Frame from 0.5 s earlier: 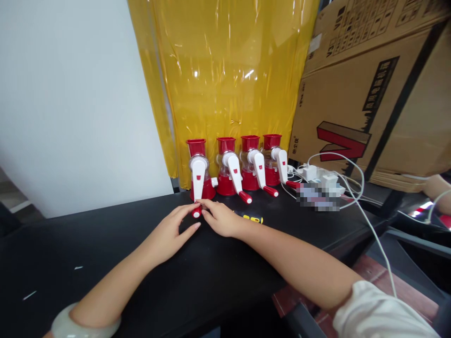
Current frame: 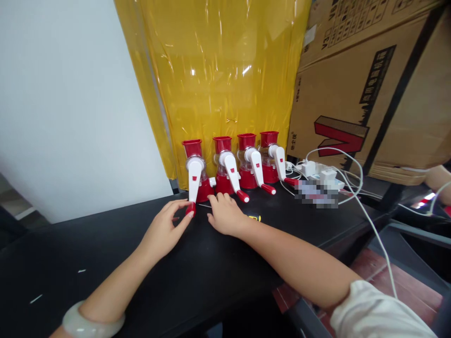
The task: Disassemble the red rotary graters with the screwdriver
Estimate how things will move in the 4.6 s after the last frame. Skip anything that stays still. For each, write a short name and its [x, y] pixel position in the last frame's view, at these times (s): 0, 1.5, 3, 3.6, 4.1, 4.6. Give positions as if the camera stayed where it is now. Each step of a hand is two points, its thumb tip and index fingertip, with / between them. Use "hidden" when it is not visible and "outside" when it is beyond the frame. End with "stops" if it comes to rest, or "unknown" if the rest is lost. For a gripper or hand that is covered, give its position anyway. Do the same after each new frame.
red grater base: [202, 192] [189, 198] [186, 226] stops
clear plastic grater housing: [196, 163] [183, 173] [182, 192] [182, 192] [182, 186] [182, 186]
white crank handle with red grip: [193, 185] [162, 196] [145, 215] [145, 211] stops
red food pusher: [192, 148] [178, 154] [179, 169] [178, 166] [133, 146] [144, 191]
metal grating drum: hidden [184, 171] [182, 190] stops
left hand: [191, 214]/[192, 204] [175, 169]/[170, 164] [166, 188]/[168, 171] [171, 163]/[172, 164] [130, 143]/[126, 143] [150, 186]/[150, 185]
right hand: [209, 214]/[208, 201] [226, 216]/[220, 213] [202, 205]/[200, 190] [203, 205]/[200, 190] [204, 200]/[201, 197] [204, 200]/[201, 198]

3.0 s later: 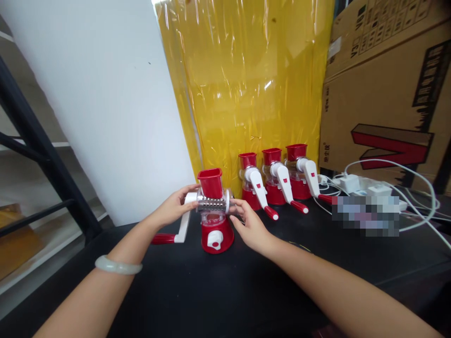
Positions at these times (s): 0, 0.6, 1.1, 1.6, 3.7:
red food pusher: [211, 183] [211, 181] [177, 164] [182, 202] [194, 209]
left hand: [200, 200]/[201, 184] [205, 179]/[206, 179] [175, 162]/[172, 163] [187, 197]/[187, 196] [197, 187]/[192, 187]

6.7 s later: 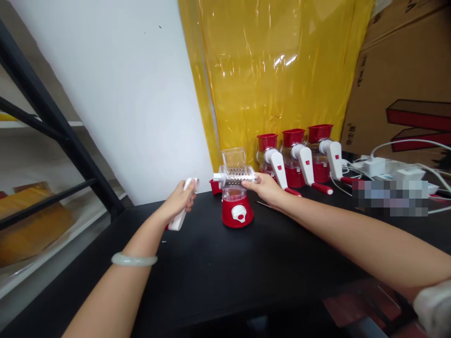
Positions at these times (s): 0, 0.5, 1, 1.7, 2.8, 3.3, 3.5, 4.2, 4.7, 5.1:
red grater base: [237, 212] [237, 212] [237, 212] [235, 215] [221, 228] [222, 229] [226, 224] [236, 220] stops
clear plastic grater housing: [235, 174] [237, 176] [237, 176] [237, 176] [215, 188] [216, 186] [222, 182] [238, 183] [237, 186] [235, 185]
white crank handle with red grip: [181, 208] [190, 225] [193, 230] [189, 232] stops
metal grating drum: [237, 177] [247, 180] [270, 156] [247, 184] [234, 183] [233, 182] [238, 184] stops
left hand: [197, 178]/[194, 186] [211, 205]/[203, 210] [212, 209]/[204, 208] [235, 212]/[226, 195] [214, 224]/[216, 201] [217, 225]/[219, 203] [223, 221]/[221, 198] [230, 215]/[216, 215] [230, 217]/[213, 219] [230, 217]/[212, 220]
right hand: [241, 182]/[239, 178] [258, 172]/[253, 181] [262, 143]/[265, 148] [235, 175]/[236, 173] [225, 186]/[231, 174] [223, 181]/[232, 172] [227, 155]/[231, 152] [217, 165]/[221, 150] [214, 168]/[221, 154] [216, 169]/[223, 154]

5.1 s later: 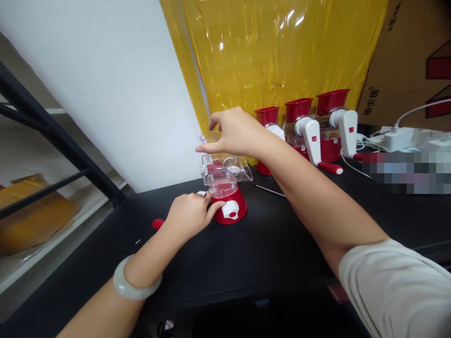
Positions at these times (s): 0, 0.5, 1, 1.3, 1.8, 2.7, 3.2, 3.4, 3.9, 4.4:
red grater base: [229, 207] [229, 207] [229, 207] [229, 207] [230, 206] [113, 191] [124, 196] [124, 197] stops
clear plastic grater housing: [221, 169] [220, 167] [217, 167] [217, 167] [228, 154] [239, 150] [230, 170] [231, 171] [231, 171] [224, 179]
left hand: [223, 203]/[206, 207] [223, 204]/[205, 208] [223, 204]/[205, 207] [222, 205]/[205, 208] [225, 203]/[216, 178] [124, 180]/[92, 190] [133, 187]/[106, 197] [131, 188]/[109, 199] [136, 197]/[122, 195] [228, 209]/[216, 175]
right hand: [200, 151]/[210, 134] [204, 150]/[206, 134] [206, 146]/[200, 133] [208, 143]/[205, 137] [220, 121]/[216, 108] [232, 111]/[225, 95] [224, 150]/[216, 128] [223, 153]/[214, 132] [226, 155]/[217, 135] [213, 157]/[209, 140]

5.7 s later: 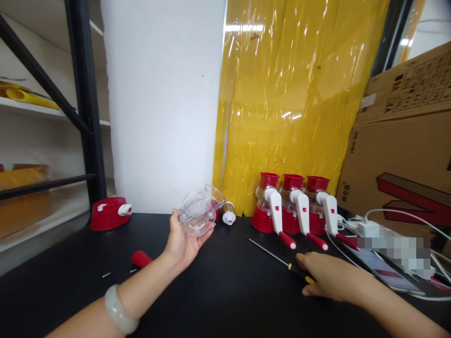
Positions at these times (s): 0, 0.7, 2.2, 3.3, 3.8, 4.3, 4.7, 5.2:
clear plastic grater housing: [200, 211] [188, 207] [198, 212] [197, 213] [197, 213] [198, 213] [200, 216] [201, 217]
black and yellow screwdriver: [289, 266] [268, 216] [269, 227] stops
left hand: [179, 209]/[204, 212] [190, 211]/[192, 212] [203, 217]/[201, 221] [205, 217]/[198, 225] [205, 218]/[203, 222] [206, 218]/[204, 222] [207, 217]/[208, 220] [210, 221]/[210, 223]
right hand: [313, 291]/[304, 275] [283, 224]/[286, 222] [293, 216]/[286, 220] [289, 220]/[287, 229] [291, 220]/[289, 229] [293, 222]/[290, 229] [294, 224]/[290, 229] [294, 215]/[292, 220]

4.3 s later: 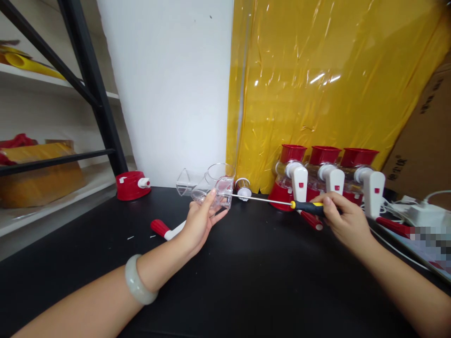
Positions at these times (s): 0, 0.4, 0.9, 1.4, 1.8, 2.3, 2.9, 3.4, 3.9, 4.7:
right hand: [320, 200]/[314, 207] [321, 202]/[315, 207] [322, 192]/[319, 198] [319, 194]/[317, 206] [322, 195]/[319, 206] unknown

